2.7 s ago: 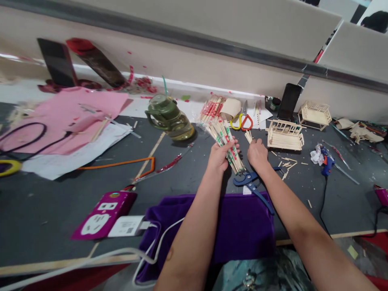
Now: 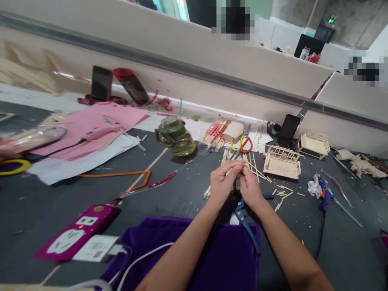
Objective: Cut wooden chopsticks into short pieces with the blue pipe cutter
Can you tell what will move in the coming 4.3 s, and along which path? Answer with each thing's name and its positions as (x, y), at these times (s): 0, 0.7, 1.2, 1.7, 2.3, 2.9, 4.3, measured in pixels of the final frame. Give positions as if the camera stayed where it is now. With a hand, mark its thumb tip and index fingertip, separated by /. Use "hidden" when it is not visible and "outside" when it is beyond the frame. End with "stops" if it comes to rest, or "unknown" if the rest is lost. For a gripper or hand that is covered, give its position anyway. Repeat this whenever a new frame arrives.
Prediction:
pair of wooden chopsticks: (240, 167) (253, 167) (269, 167) (266, 175) (236, 165) (239, 172) (258, 182)
clear green-printed chopstick wrapper: (238, 177) (245, 177) (245, 181) (188, 187) (192, 182) stops
left hand: (241, 166)/(245, 166) (252, 174)/(252, 176) (253, 177)/(251, 184) (220, 163)/(220, 155) (240, 166)/(239, 165) (242, 167)/(240, 166) (260, 195)/(259, 198)
right hand: (239, 174)/(231, 165) (257, 162)/(254, 165) (285, 156)/(281, 159) (282, 155)/(279, 158) (256, 172)/(254, 174) (253, 177)/(252, 178) (264, 184)/(262, 176)

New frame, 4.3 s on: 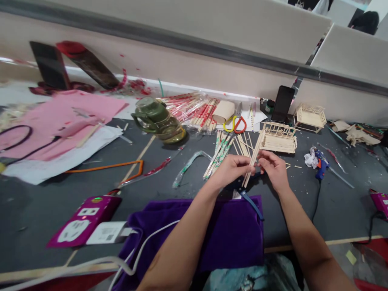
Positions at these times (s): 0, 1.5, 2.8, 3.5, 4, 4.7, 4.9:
blue pipe cutter: (247, 196) (247, 196) (247, 196) (241, 186) (267, 163) (259, 162) (259, 160)
pair of wooden chopsticks: (253, 158) (254, 157) (250, 152) (213, 142) (222, 146) (231, 158) (233, 156)
left hand: (256, 170)/(255, 173) (259, 166)/(260, 165) (252, 158)/(252, 161) (224, 140)/(223, 143) (233, 149)/(231, 150) (239, 164)/(236, 167) (239, 165)/(236, 167)
right hand: (259, 160)/(257, 153) (260, 159)/(256, 161) (254, 158)/(252, 155) (242, 200)/(248, 173) (267, 172)/(269, 156) (257, 176)/(259, 155) (259, 175)/(259, 155)

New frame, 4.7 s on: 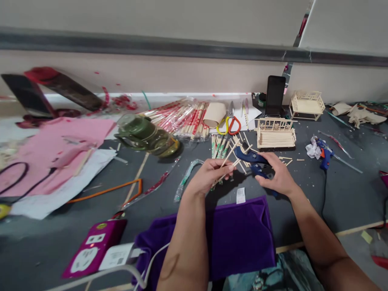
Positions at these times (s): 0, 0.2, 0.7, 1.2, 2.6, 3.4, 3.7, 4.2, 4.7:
pair of wooden chopsticks: (227, 163) (229, 160) (232, 160) (235, 162) stops
left hand: (236, 168)/(235, 171) (237, 169)/(235, 171) (238, 169)/(236, 171) (240, 170)/(238, 175) (235, 171)/(231, 179) stops
right hand: (257, 177)/(256, 155) (260, 176)/(256, 155) (261, 175)/(255, 157) (261, 175)/(257, 169) (251, 175)/(249, 168) (249, 175)/(248, 169) (249, 176)/(248, 170) (251, 177)/(251, 171) (251, 177)/(251, 173)

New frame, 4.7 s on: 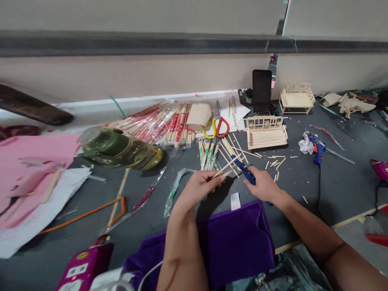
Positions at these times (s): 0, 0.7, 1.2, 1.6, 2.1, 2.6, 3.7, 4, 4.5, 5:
blue pipe cutter: (246, 172) (248, 172) (250, 170) (248, 171) (248, 172) (248, 170) (264, 157) (263, 159) (264, 158) (266, 158)
pair of wooden chopsticks: (226, 169) (225, 169) (227, 167) (226, 168) (225, 170) (221, 169) (226, 162) (226, 162) (227, 168) (230, 176)
left hand: (226, 178)/(222, 185) (227, 179)/(224, 185) (229, 177)/(225, 184) (226, 178)/(221, 188) (226, 180)/(222, 189) (222, 178)/(218, 186) (230, 165)/(229, 172) (229, 165)/(230, 170) (229, 164)/(230, 168) (238, 170)/(240, 173)
right hand: (245, 181)/(244, 176) (246, 180)/(245, 176) (247, 178)/(247, 171) (243, 181)/(247, 178) (243, 181)/(247, 179) (244, 178)/(248, 179) (255, 166)/(255, 159) (254, 168)/(253, 162) stops

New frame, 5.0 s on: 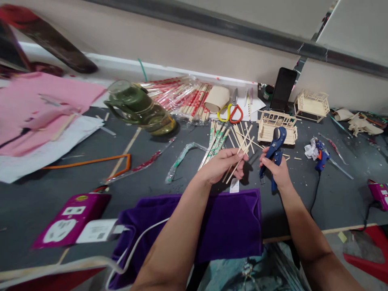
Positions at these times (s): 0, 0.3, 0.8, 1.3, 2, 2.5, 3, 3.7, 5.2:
blue pipe cutter: (275, 151) (278, 151) (282, 152) (282, 152) (278, 153) (276, 150) (280, 152) (265, 155) (253, 160)
pair of wooden chopsticks: (238, 159) (253, 160) (257, 162) (258, 162) (257, 162) (249, 154) (257, 160) (240, 159) (236, 162)
left hand: (248, 155)/(247, 160) (257, 167)/(256, 173) (257, 172)/(256, 179) (258, 167)/(256, 172) (258, 163)/(254, 167) (250, 156)/(247, 158) (256, 163)/(254, 165) (244, 154)/(242, 158) (241, 158)/(239, 161)
right hand: (261, 158)/(264, 152) (260, 158)/(265, 153) (265, 155)/(272, 147) (264, 156)/(270, 152) (260, 160)/(266, 154) (263, 158)/(267, 151) (262, 158)/(268, 153) (257, 163)/(261, 152) (253, 172)/(254, 164)

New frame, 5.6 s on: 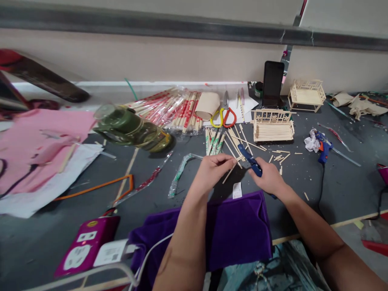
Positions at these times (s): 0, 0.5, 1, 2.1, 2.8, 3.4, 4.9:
blue pipe cutter: (252, 162) (251, 161) (255, 164) (256, 166) (271, 156) (269, 156) (256, 168)
pair of wooden chopsticks: (232, 168) (232, 168) (236, 164) (236, 164) (250, 163) (250, 165) (236, 166)
left hand: (238, 161)/(237, 165) (239, 162)/(237, 165) (243, 161)/(241, 167) (241, 162)/(240, 166) (249, 165)/(249, 168) (250, 167)/(249, 170) (239, 163)/(238, 169)
right hand: (250, 171)/(253, 169) (250, 172)/(253, 169) (253, 174)/(256, 175) (255, 178)/(257, 175) (257, 161)/(263, 158) (254, 163)/(260, 159) (256, 180)/(258, 171)

